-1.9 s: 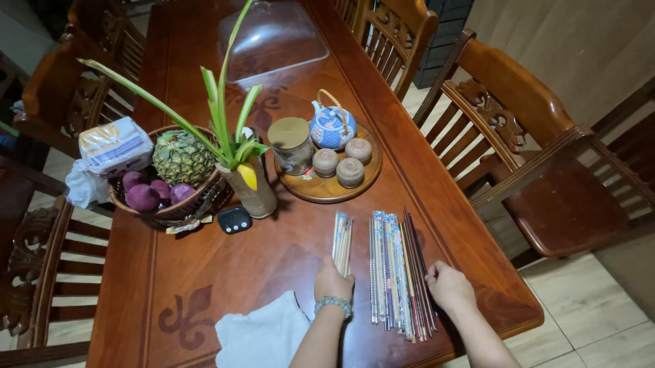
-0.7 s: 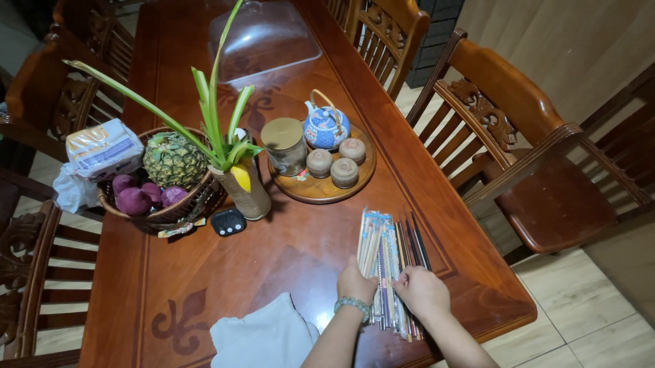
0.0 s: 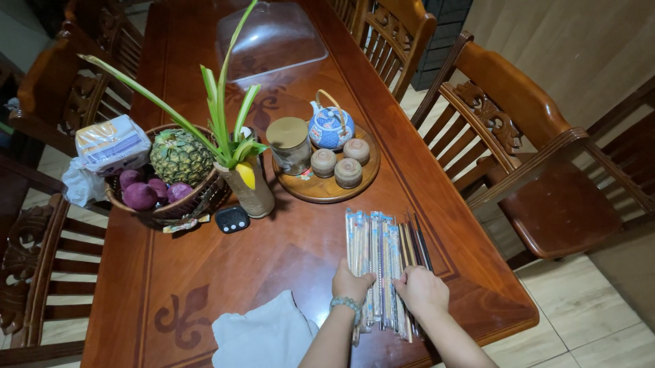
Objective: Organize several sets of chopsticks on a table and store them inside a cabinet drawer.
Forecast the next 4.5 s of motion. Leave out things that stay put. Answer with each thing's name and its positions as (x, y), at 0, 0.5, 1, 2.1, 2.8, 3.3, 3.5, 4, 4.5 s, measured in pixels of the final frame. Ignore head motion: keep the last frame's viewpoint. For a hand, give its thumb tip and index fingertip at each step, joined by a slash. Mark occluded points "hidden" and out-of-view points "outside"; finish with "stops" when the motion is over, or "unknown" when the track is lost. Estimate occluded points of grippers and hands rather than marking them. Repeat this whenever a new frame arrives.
bundle of wrapped disposable chopsticks: (357, 258) (353, 259) (351, 263) (339, 266) (334, 270) (335, 269) (334, 269) (341, 270) (347, 270)
left hand: (373, 275)/(357, 262) (368, 262)/(362, 261) (367, 267)/(366, 263) (357, 271)/(352, 269) (350, 273)/(343, 270) (351, 275)/(347, 270) (349, 273)/(346, 268) (360, 276)/(355, 268) (363, 276)/(357, 266)
right hand: (395, 282)/(405, 284) (395, 270)/(401, 272) (386, 277)/(398, 282) (373, 282)/(379, 280) (367, 290)/(379, 279) (370, 284)/(377, 284) (366, 285)/(375, 286) (381, 282)/(382, 283) (391, 283)/(403, 280)

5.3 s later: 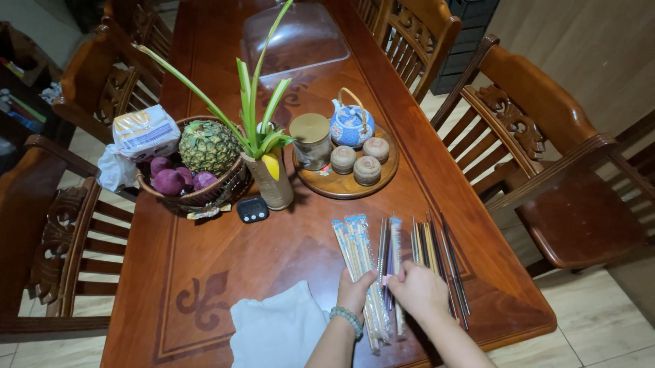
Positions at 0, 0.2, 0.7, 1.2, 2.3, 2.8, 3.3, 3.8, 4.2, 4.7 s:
bundle of wrapped disposable chopsticks: (358, 266) (366, 266) (391, 270) (421, 279) outside outside outside outside outside outside
left hand: (375, 271)/(372, 264) (375, 262)/(378, 260) (409, 280)/(405, 265) (428, 315)/(435, 286) outside outside outside outside outside outside
right hand: (391, 279)/(405, 282) (381, 282)/(389, 286) (403, 273)/(407, 264) (393, 289)/(400, 270) (581, 358)/(583, 348) outside outside outside outside outside

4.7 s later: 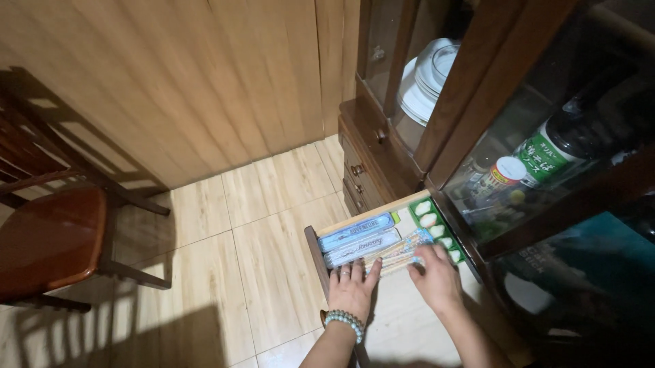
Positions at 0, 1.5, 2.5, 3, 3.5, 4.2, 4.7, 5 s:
bundle of wrapped disposable chopsticks: (394, 256) (373, 265) (379, 261) (387, 260) (387, 261) (381, 263) (384, 271) (384, 271)
left hand: (365, 284)/(376, 258) (376, 314)/(382, 281) (367, 296)/(374, 266) (364, 284)/(366, 261) (361, 282)/(363, 258) (369, 301)/(370, 267) (370, 291)/(363, 263) (326, 289)/(306, 261)
right hand: (409, 268)/(418, 256) (410, 249)/(403, 247) (405, 260)/(396, 242) (392, 294)/(390, 280) (400, 282)/(397, 266) (387, 283)/(395, 249) (390, 282)/(397, 246) (334, 283)/(332, 248)

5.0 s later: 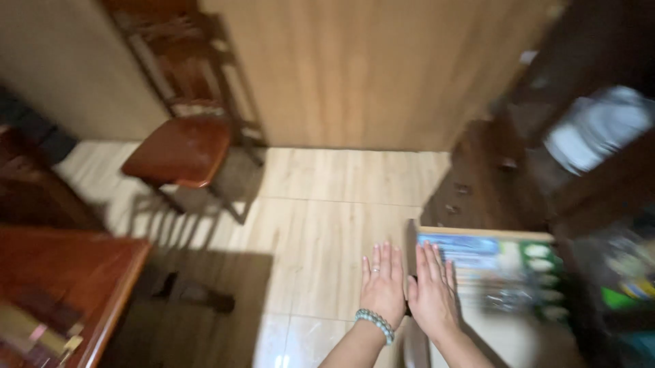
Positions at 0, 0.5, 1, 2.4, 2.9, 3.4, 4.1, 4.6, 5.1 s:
bunch of colored chopsticks with pink bands: hidden (12, 357) (12, 357) (22, 360) outside outside outside outside outside
left hand: (403, 279)/(394, 247) (222, 304)/(194, 280) outside outside outside/(59, 357) outside outside outside outside
right hand: (412, 278)/(422, 245) (244, 302)/(236, 270) (118, 350)/(119, 340) (114, 346)/(112, 335) outside outside outside outside outside

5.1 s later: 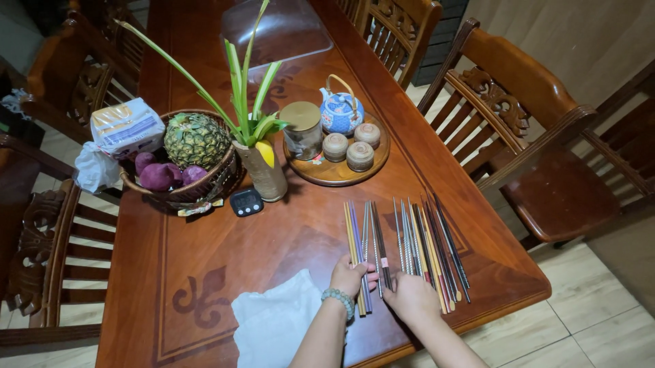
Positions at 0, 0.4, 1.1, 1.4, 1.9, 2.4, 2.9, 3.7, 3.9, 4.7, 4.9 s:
bunch of colored chopsticks with pink bands: (357, 255) (377, 253) outside outside outside outside outside outside outside outside outside
left hand: (365, 264)/(363, 256) (387, 258)/(383, 252) outside outside outside outside outside outside outside outside outside
right hand: (387, 292)/(398, 291) (391, 283)/(398, 290) outside/(606, 359) outside outside outside outside outside outside outside outside

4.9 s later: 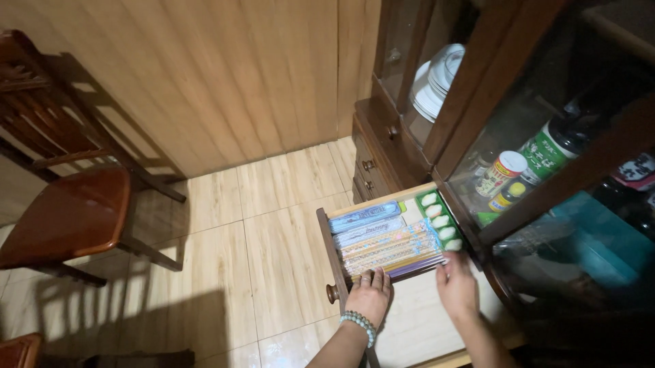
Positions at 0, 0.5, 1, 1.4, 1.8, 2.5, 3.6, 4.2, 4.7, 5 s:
bunch of colored chopsticks with pink bands: (403, 267) (406, 281) hidden hidden hidden hidden hidden hidden hidden hidden
left hand: (382, 293)/(385, 272) (304, 293)/(309, 266) outside outside outside outside outside outside outside outside
right hand: (438, 266)/(446, 254) (321, 274)/(320, 265) outside outside outside outside outside outside outside outside

